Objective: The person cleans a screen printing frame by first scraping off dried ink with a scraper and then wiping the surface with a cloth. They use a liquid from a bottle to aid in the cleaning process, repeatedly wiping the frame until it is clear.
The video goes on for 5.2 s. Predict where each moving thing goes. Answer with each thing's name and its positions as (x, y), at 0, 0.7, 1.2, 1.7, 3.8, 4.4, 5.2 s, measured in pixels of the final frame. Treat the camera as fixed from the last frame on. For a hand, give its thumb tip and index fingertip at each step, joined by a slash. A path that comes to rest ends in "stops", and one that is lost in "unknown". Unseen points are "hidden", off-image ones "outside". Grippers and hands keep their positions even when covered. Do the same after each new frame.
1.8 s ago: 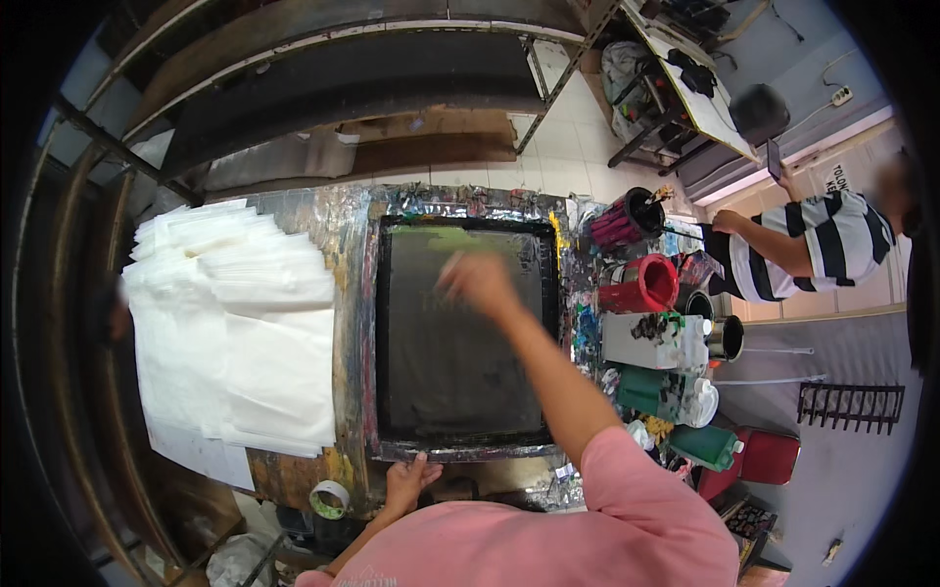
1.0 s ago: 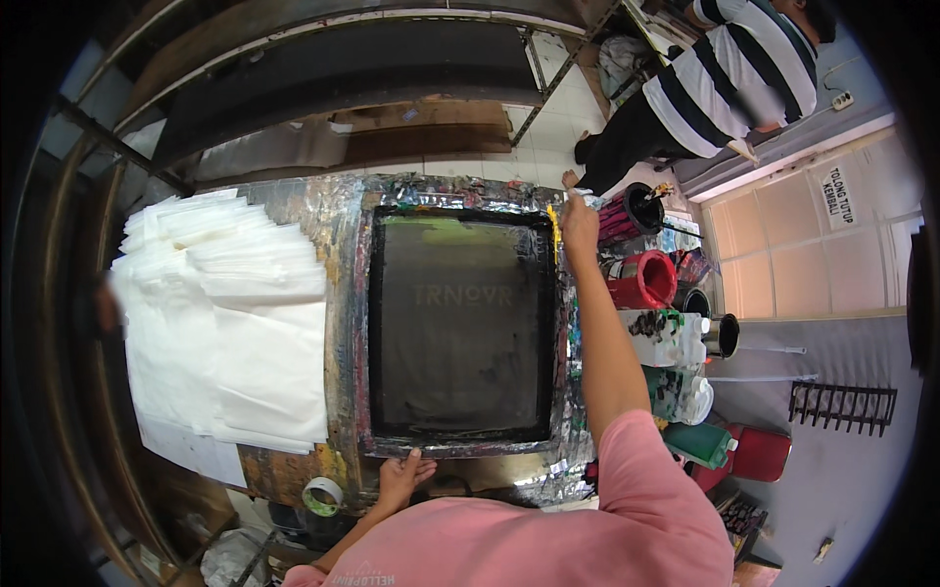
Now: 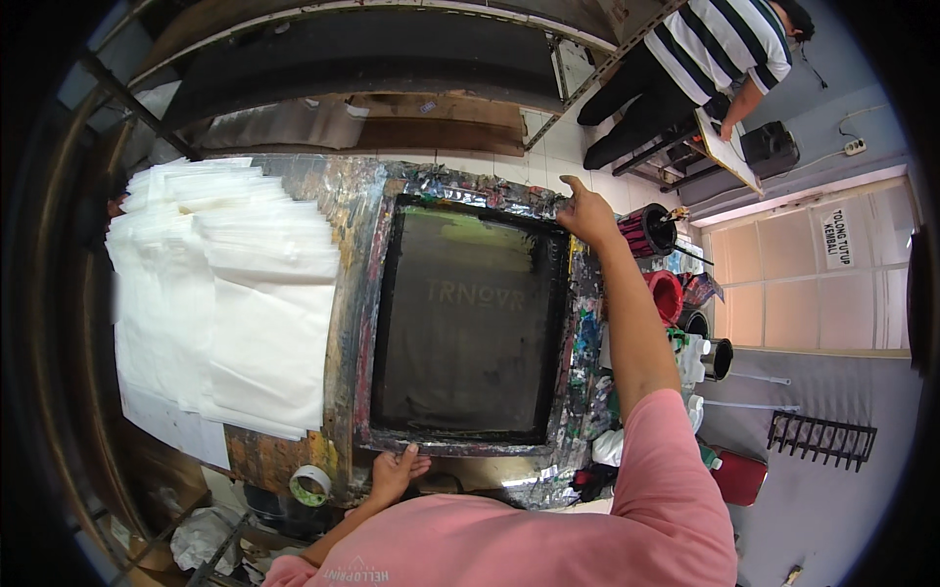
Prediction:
right hand: (564, 220)/(564, 186) (552, 186)/(557, 182) (499, 201)/(501, 182) (484, 209)/(486, 191) (462, 173)/(463, 159) (435, 162)/(437, 157) (444, 178)/(444, 161)

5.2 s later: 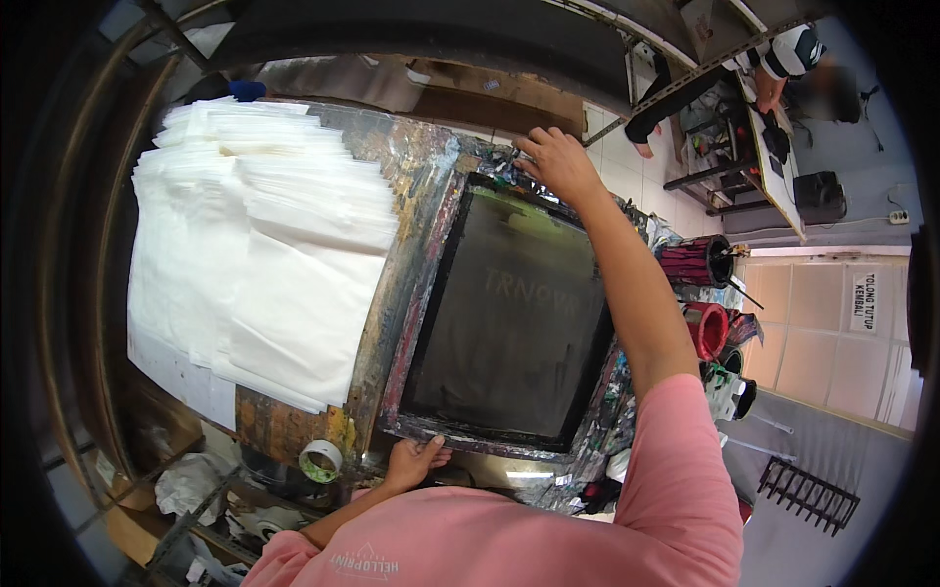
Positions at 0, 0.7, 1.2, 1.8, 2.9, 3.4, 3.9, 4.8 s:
left hand: (440, 437)/(443, 447) (437, 439)/(443, 449) (437, 437)/(442, 447) (438, 442)/(442, 451) (433, 440)/(437, 449) (426, 435)/(430, 446) (429, 433)/(433, 444) (422, 426)/(423, 432)
right hand: (519, 163)/(521, 145) (504, 154)/(512, 145) (507, 140)/(513, 137) (520, 166)/(517, 150) (505, 162)/(521, 160) (526, 158)/(532, 148) (570, 196)/(575, 176) (558, 181)/(571, 183)

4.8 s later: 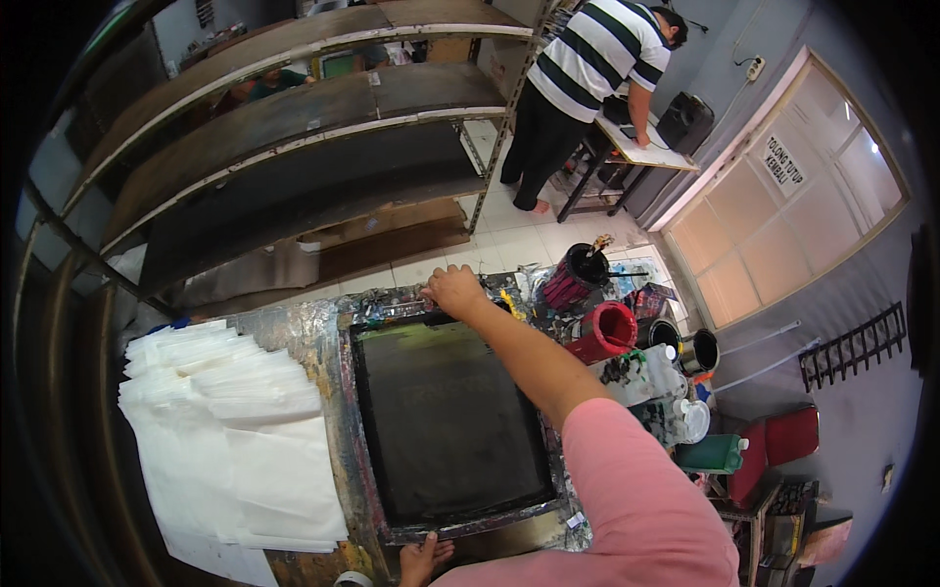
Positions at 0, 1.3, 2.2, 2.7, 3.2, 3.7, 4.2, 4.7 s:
right hand: (425, 292)/(438, 286) (429, 286)/(440, 296) (510, 293)/(488, 267) (492, 289)/(486, 275) (486, 282)/(492, 275) (481, 278)/(499, 283) stops

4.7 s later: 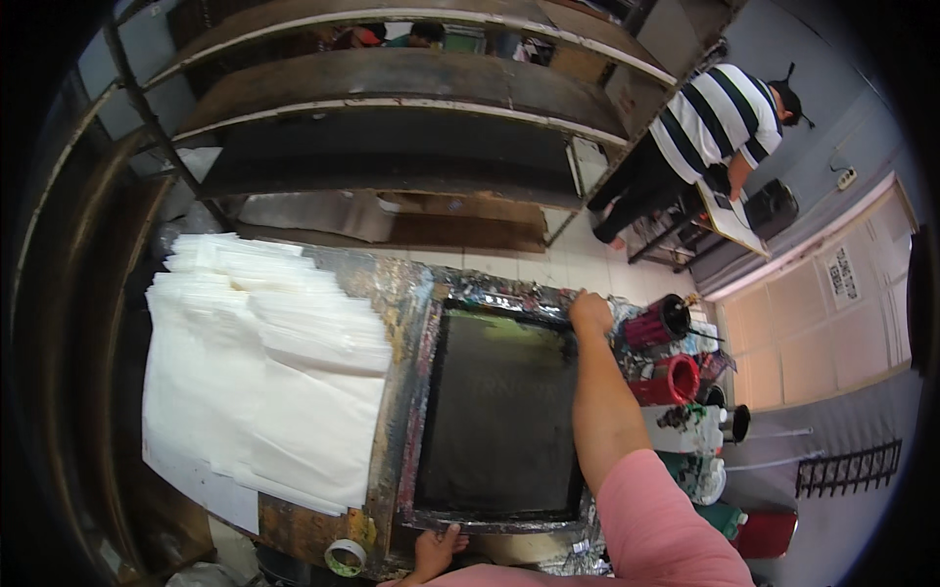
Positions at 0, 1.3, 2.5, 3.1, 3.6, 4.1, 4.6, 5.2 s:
screen printing frame with dark mesh: (502, 411) (505, 412) (503, 421) (509, 424) (544, 449) (577, 419) (577, 427) (628, 429)
left hand: (455, 526)/(457, 531) (451, 514)/(454, 533) (428, 515)/(433, 510) (406, 555)/(413, 550) (417, 539)/(420, 531) (460, 552)/(451, 539) (519, 581)/(518, 574) (699, 369)/(584, 339)
right hand: (581, 292)/(583, 303) (577, 294)/(581, 302) (499, 517)/(507, 497) (515, 518)/(524, 502) (634, 481)/(653, 452) (667, 440)/(685, 396) (674, 448)/(685, 402) (563, 510)/(574, 492)

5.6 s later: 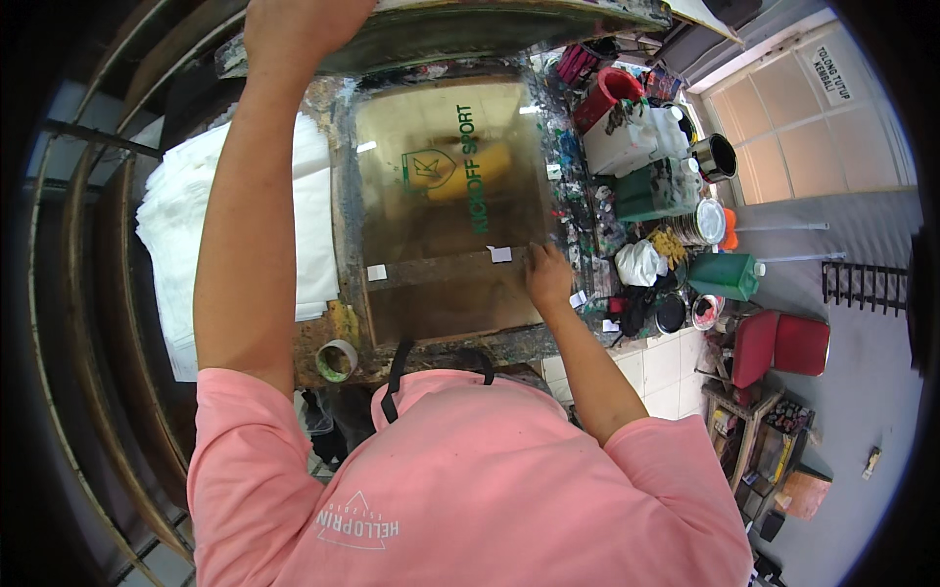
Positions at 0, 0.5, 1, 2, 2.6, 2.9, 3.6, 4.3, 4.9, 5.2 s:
screen printing frame with dark mesh: (455, 29) (438, 26) (435, 23) (429, 22) (430, 19) (426, 27) (460, 15) (434, 19) (413, 31) (407, 29)
clear tape strip with white paper tabs: (444, 264) (444, 264) (443, 264) (393, 316) (391, 341) (389, 357) (726, 439) (738, 414) (701, 377) (684, 351)
right hand: (528, 262)/(534, 246) (529, 253)/(535, 251) (528, 254)/(534, 248) (442, 359)/(449, 357) (448, 410)/(434, 390) (502, 416)/(489, 410) (789, 489)/(799, 492) (763, 449)/(769, 454) (723, 390)/(727, 392) (694, 360)/(697, 360)

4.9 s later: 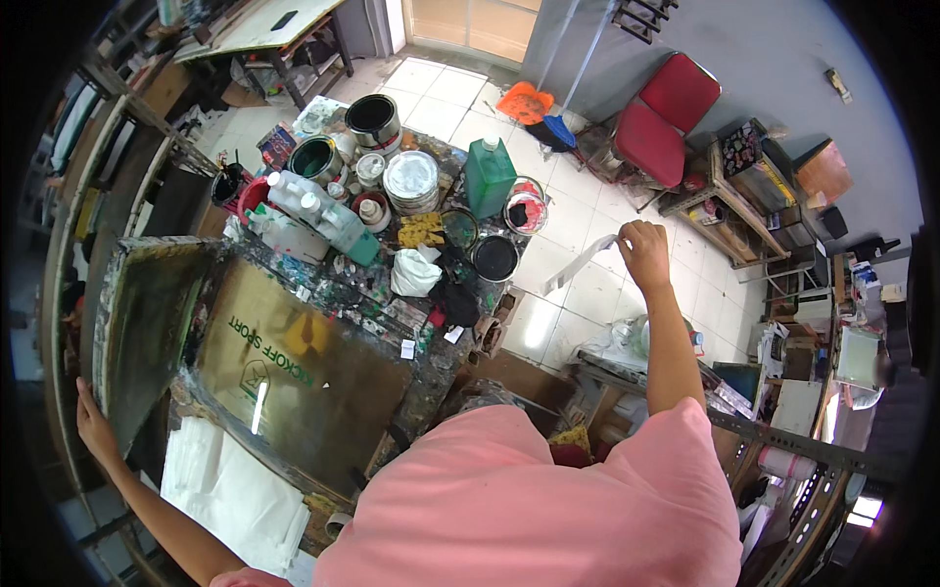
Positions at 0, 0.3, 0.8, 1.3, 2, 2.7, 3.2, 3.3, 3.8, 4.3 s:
screen printing frame with dark mesh: (154, 338) (154, 336) (151, 336) (137, 325) (138, 326) (143, 326) (146, 334) (143, 332) (141, 335) (132, 335)
clear tape strip with white paper tabs: (582, 261) (555, 252) (535, 240) (539, 205) hidden hidden hidden hidden hidden hidden
left hand: (79, 382)/(80, 379) (79, 391)/(81, 388) (80, 395)/(81, 390) (81, 378)/(90, 389) (76, 374)/(83, 386) (78, 378)/(70, 354) (82, 365)/(73, 354) (85, 364)/(76, 358) (84, 363)/(78, 358) (80, 362)/(88, 370)
right hand: (621, 240)/(625, 238) (575, 245)/(577, 243) (546, 241)/(547, 239) (543, 229)/(538, 222) (547, 226)/(551, 227) (538, 271)/(549, 275) (474, 306)/(471, 289) (476, 301)/(476, 288) (488, 260)/(491, 250) (435, 301)/(434, 283)

